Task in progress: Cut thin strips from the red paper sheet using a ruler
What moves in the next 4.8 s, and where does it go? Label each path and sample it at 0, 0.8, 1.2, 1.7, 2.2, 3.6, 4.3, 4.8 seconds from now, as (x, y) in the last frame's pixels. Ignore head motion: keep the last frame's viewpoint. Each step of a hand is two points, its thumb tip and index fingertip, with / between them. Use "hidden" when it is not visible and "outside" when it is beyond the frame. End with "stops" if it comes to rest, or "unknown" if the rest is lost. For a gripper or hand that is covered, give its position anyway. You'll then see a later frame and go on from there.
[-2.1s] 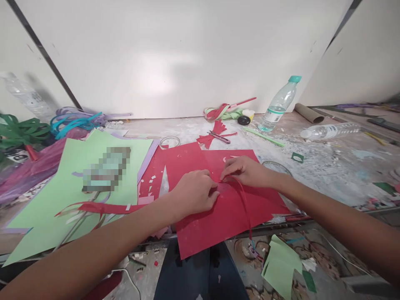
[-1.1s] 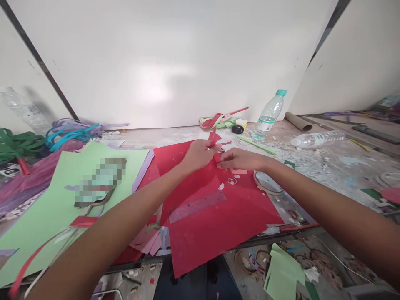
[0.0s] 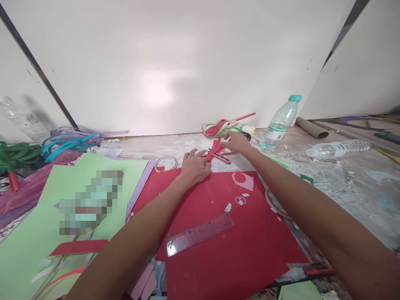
red paper sheet: (209, 238) (209, 238) (209, 238) (196, 221) (194, 219) (232, 271) stops
clear plastic ruler: (201, 233) (201, 233) (201, 233) (196, 232) (192, 230) (219, 217) (220, 219) (221, 219)
small metal snips: (223, 157) (235, 142) (228, 150) (219, 159) stops
left hand: (207, 163)/(211, 163) (209, 161)/(210, 165) (203, 151)/(209, 149) (187, 150)/(215, 143) outside (227, 231)/(210, 189) (233, 235)/(210, 189) (230, 235)/(210, 187)
right hand: (222, 145)/(225, 142) (233, 148)/(237, 150) (213, 156)/(216, 157) (145, 281)/(128, 278) (213, 236)/(218, 229) (227, 166)/(225, 166) (225, 166)/(223, 165) (223, 167)/(222, 167)

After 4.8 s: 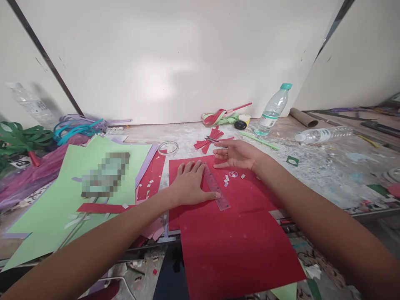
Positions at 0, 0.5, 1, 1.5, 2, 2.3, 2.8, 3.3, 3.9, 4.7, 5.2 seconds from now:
left hand: (222, 196)/(207, 164) (222, 195)/(206, 164) (223, 195)/(204, 165) (229, 211)/(212, 169) (225, 211)/(213, 169) unknown
right hand: (218, 145)/(217, 145) (218, 146)/(218, 146) (213, 148)/(212, 149) (214, 162)/(210, 155) stops

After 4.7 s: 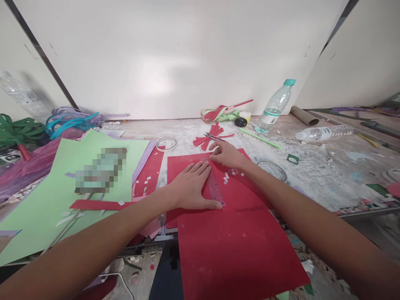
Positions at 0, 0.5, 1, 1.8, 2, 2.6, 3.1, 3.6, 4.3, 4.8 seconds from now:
right hand: (213, 159)/(210, 152) (213, 159)/(211, 151) (212, 159)/(210, 152) (213, 159)/(210, 152) (216, 162)/(210, 153) (216, 167)/(211, 156) (216, 168)/(211, 156) (215, 176)/(208, 160) (218, 183)/(210, 160) (222, 190)/(212, 169)

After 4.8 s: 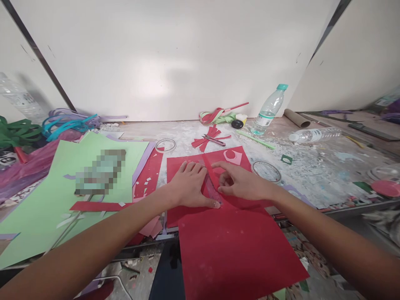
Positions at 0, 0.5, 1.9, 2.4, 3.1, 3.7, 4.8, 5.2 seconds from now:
red paper sheet: (224, 228) (222, 227) (203, 200) stops
clear plastic ruler: (211, 186) (210, 186) (203, 170) (205, 177) (205, 178) (205, 178) (206, 181) (206, 190)
thin red paper strip: (211, 171) (212, 173) (209, 161) (208, 162) (208, 161) stops
left hand: (222, 207)/(208, 177) (223, 207)/(208, 179) (208, 194)/(207, 169) (212, 193)/(205, 167) unknown
right hand: (220, 189)/(210, 170) (224, 196)/(213, 176) (212, 173)/(209, 160) (213, 174)/(209, 161) (213, 174)/(214, 171) (213, 176)/(217, 173) (215, 178)/(221, 181) (215, 178)/(219, 181)

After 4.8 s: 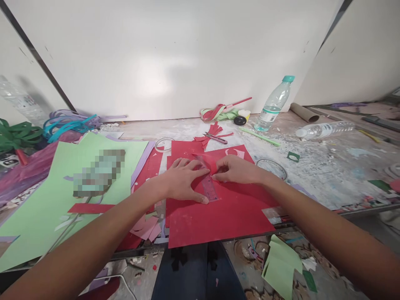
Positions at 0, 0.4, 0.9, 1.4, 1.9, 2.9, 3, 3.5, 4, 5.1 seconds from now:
clear plastic ruler: (207, 181) (207, 191) (208, 188) (208, 188) (206, 190) (197, 189) stops
thin red paper strip: (209, 161) (211, 158) (216, 155) (212, 156) (211, 167) (210, 159) (210, 160) (212, 128) (208, 131) hidden
left hand: (211, 203)/(212, 172) (215, 197)/(208, 189) (215, 192)/(210, 191) (214, 191)/(209, 191) (213, 191)/(209, 192) (210, 169)/(205, 179) (208, 172)/(202, 180) (198, 141)/(195, 148) (200, 138)/(203, 132) (202, 142)/(207, 138)
right hand: (216, 178)/(223, 181) (216, 178)/(221, 181) (218, 178)/(220, 183) (216, 178)/(222, 181) (220, 183)/(218, 185) (207, 163)/(212, 168) (207, 157)/(211, 164) (217, 119)/(223, 126) (211, 130)/(215, 132) unknown

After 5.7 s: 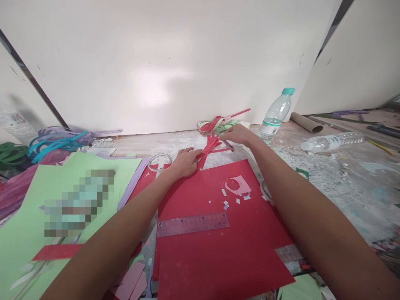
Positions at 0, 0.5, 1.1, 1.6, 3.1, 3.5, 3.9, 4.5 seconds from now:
bunch of red paper strips: (209, 148) (196, 156) (196, 156) (199, 156) (201, 149) (201, 150) stops
left hand: (195, 160)/(204, 152) (192, 151)/(193, 153) (187, 159)/(188, 155) (192, 160)/(196, 160) (190, 157)/(188, 155) (190, 155)/(190, 159) (192, 152)/(193, 156) (193, 153)/(192, 159)
right hand: (222, 140)/(230, 142) (204, 157)/(200, 149) (198, 152)/(198, 153) (201, 151)/(200, 154) (205, 144)/(206, 146) (200, 145)/(210, 146) (198, 150)/(210, 149) (199, 150)/(210, 149)

